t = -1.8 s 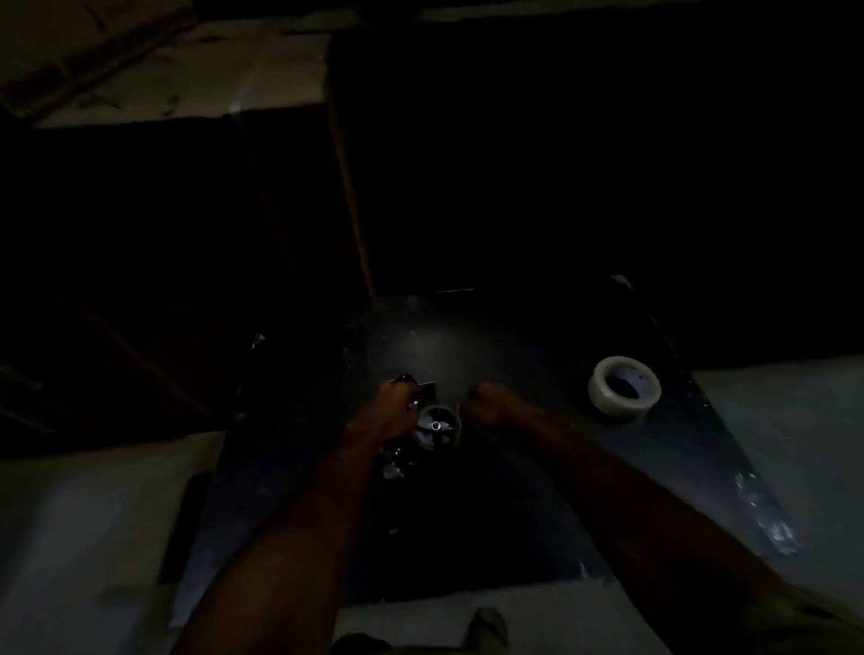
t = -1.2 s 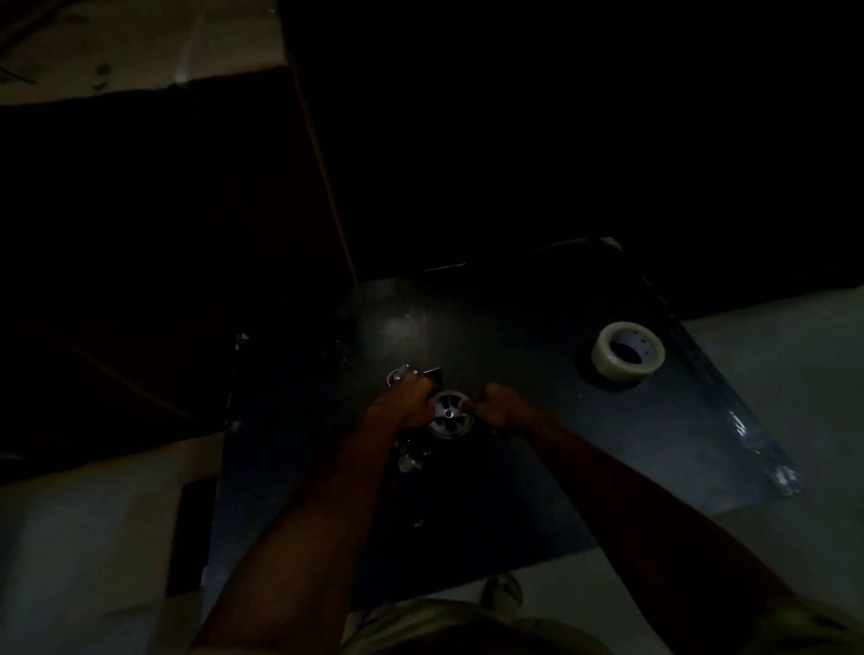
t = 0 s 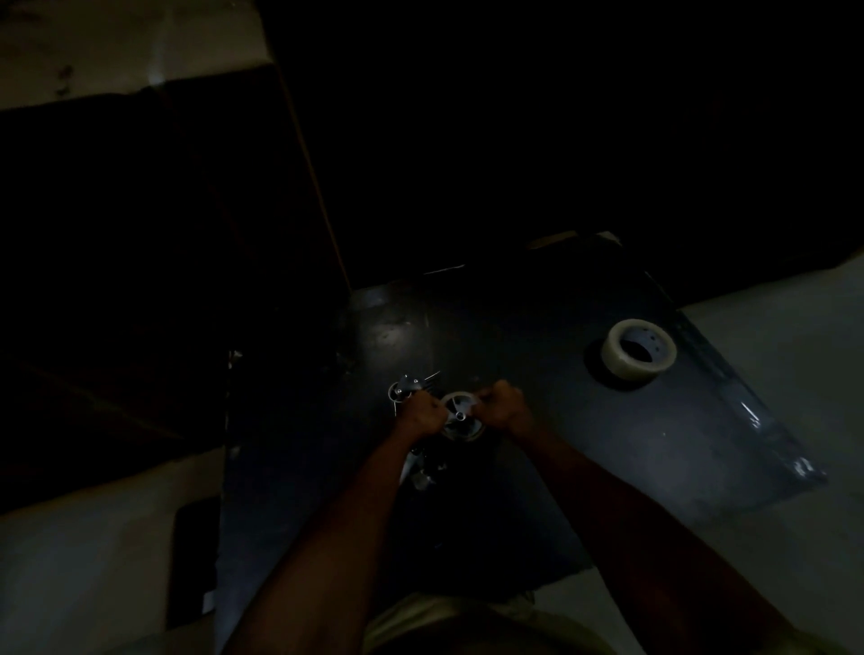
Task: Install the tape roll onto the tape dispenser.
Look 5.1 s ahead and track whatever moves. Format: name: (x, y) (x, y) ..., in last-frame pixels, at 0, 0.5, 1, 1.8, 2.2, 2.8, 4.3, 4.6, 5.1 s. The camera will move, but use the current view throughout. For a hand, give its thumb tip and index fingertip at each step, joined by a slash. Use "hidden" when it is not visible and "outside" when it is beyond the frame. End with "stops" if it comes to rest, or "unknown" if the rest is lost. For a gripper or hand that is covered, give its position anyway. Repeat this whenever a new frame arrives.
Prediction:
empty tape roll core: (462, 416) (461, 415) (461, 415) (458, 409) (457, 406) (457, 406) (453, 395) (455, 405) (458, 403)
left hand: (442, 418)/(439, 432) (444, 417)/(441, 430) (451, 419)/(446, 423) (443, 402)/(437, 415) (439, 410)/(432, 417) (444, 406)/(436, 413) (449, 398)/(433, 404) (437, 433)/(435, 393) (440, 445)/(429, 396)
right hand: (466, 406)/(477, 406) (469, 405)/(480, 400) (470, 405)/(487, 396) (460, 409)/(480, 414) (457, 406)/(483, 399) (456, 402)/(482, 390) (459, 395)/(477, 391) (444, 445)/(460, 391) (444, 429)/(464, 392)

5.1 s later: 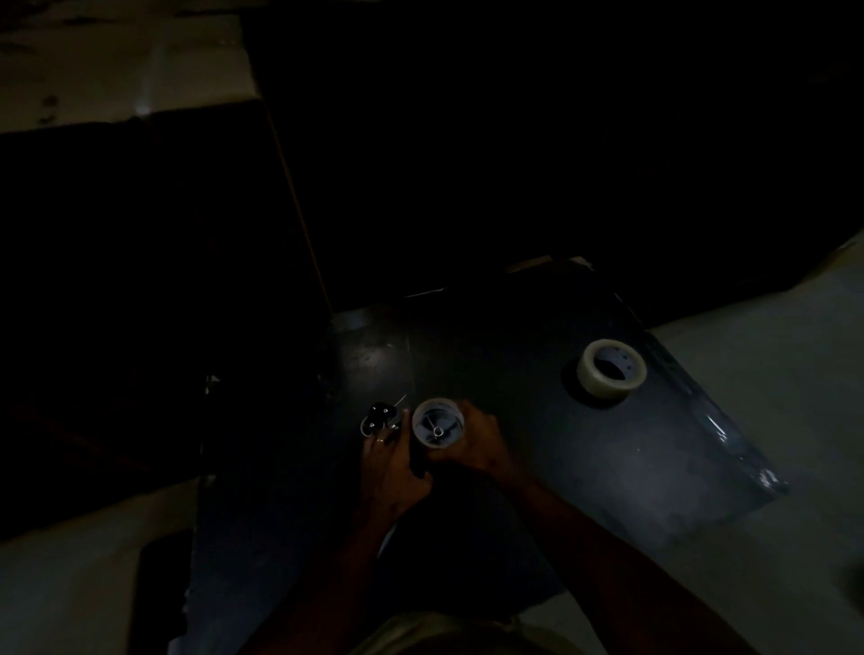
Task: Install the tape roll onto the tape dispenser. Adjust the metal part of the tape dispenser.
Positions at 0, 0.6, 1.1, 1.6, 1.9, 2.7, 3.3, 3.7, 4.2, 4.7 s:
empty tape roll core: (439, 424) (436, 425) (436, 421) (440, 421) (436, 425) (559, 426) (690, 454) (702, 463) (713, 456) (711, 465)
left hand: (422, 467)/(410, 418) (431, 466)/(413, 417) (431, 462)/(413, 413) (433, 461)/(412, 415) (431, 463)/(417, 417) (490, 446)/(491, 426) (580, 466)/(568, 451) (585, 466)/(573, 452) (545, 455)/(543, 436) (453, 460)/(456, 438)
right hand: (425, 451)/(444, 413) (419, 450)/(436, 412) (430, 444)/(440, 417) (427, 447)/(441, 412) (421, 451)/(439, 411) (539, 457)/(559, 412) (676, 478)/(710, 449) (687, 479)/(722, 459) (673, 452)/(719, 425) (493, 488)/(517, 450)

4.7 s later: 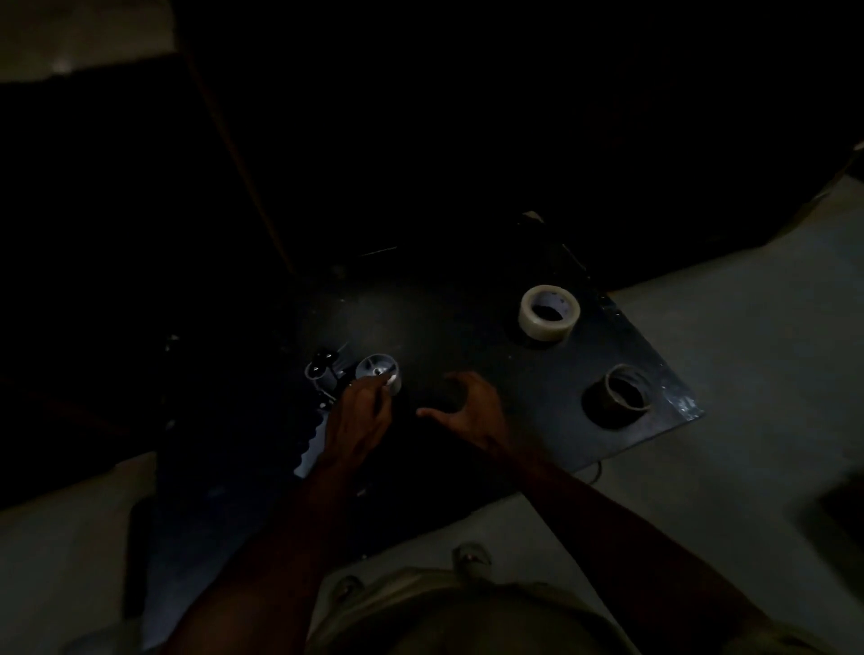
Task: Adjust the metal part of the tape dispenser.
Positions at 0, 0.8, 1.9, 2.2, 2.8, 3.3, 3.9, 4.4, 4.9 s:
tape dispenser with grey handle: (337, 392) (346, 402) (386, 281) (406, 265) (427, 255) (425, 257) (420, 249) stops
left hand: (382, 390)/(387, 372) (253, 418)/(263, 416) (319, 305)/(332, 306) (334, 281)/(365, 287) (379, 235)/(402, 260) (382, 233)/(401, 268) (375, 232)/(417, 268) (373, 234)/(407, 270) (371, 235)/(402, 267)
right hand: (419, 414)/(448, 383) (307, 435)/(303, 430) (370, 302)/(364, 315) (402, 286)/(389, 304) (426, 273)/(418, 290) (426, 273)/(419, 292) (414, 266)/(409, 283) (408, 264)/(403, 282) (405, 261)/(399, 275)

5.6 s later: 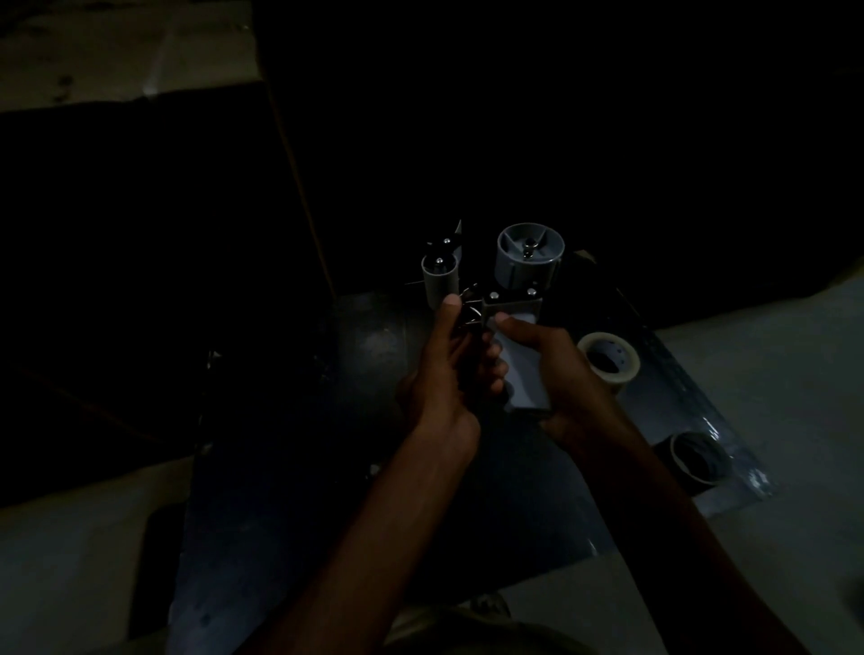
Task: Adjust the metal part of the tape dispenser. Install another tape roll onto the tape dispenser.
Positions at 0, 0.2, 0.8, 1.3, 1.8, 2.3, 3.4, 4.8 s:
tape dispenser with grey handle: (495, 296) (494, 294) (468, 342) (449, 397) (454, 411) (462, 413) (480, 411) (480, 411)
left hand: (460, 303)/(490, 337) (427, 313)/(487, 340) (371, 380)/(401, 382) (361, 410)/(386, 415) (368, 421)/(393, 429) (375, 428)/(402, 435) (527, 408)/(538, 412) (541, 367)/(547, 365)
right hand: (493, 319)/(486, 335) (489, 319)/(486, 335) (467, 366)/(463, 380) (452, 424)/(452, 438) (452, 438)/(449, 450) (463, 429)/(457, 448) (585, 371)/(590, 368) (565, 345)/(557, 346)

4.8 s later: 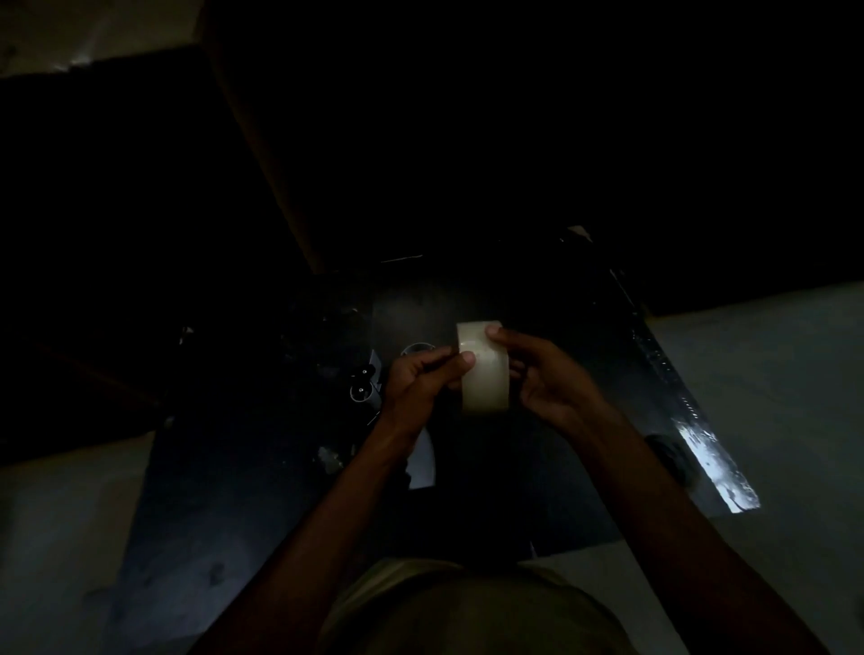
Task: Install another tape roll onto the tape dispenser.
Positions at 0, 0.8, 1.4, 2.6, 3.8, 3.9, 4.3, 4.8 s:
full roll of clear packing tape: (483, 366) (459, 371) (476, 382) (473, 377) (401, 393) (397, 387) (391, 369) (401, 352)
left hand: (465, 360)/(474, 358) (438, 342)/(448, 350) (448, 352)/(460, 363) (470, 405)/(467, 369) (385, 369)/(385, 368) (372, 373)/(372, 373) (361, 388)/(363, 377) (376, 372)/(376, 366)
right hand: (490, 338)/(484, 338) (465, 389)/(455, 350) (464, 351)/(470, 371) (493, 313)/(471, 358) (410, 424)/(414, 351) (403, 423)/(403, 343) (384, 391)/(376, 343) (407, 382)/(391, 321)

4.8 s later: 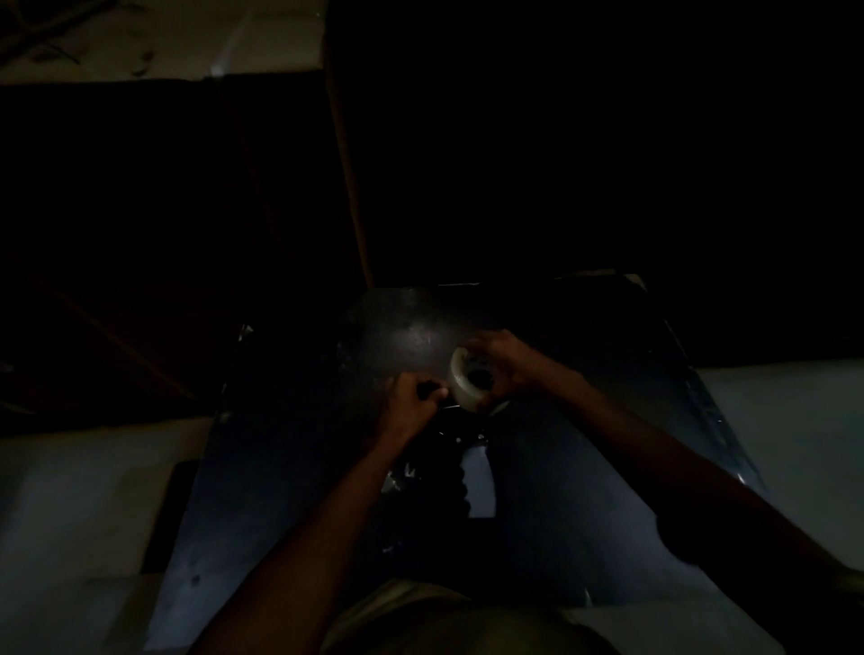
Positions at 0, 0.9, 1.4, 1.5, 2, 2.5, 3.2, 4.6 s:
left hand: (446, 395)/(445, 389) (445, 403)/(447, 399) (433, 411)/(442, 404) (429, 411)/(438, 405) (417, 406)/(431, 378) (462, 382)/(464, 367) (456, 375)/(451, 375) (486, 452)/(440, 358)
right hand: (478, 409)/(463, 346) (485, 410)/(465, 356) (480, 416)/(458, 357) (478, 417)/(458, 358) (483, 426)/(458, 355) (486, 426)/(476, 356) (490, 415)/(471, 352) (488, 421)/(476, 360)

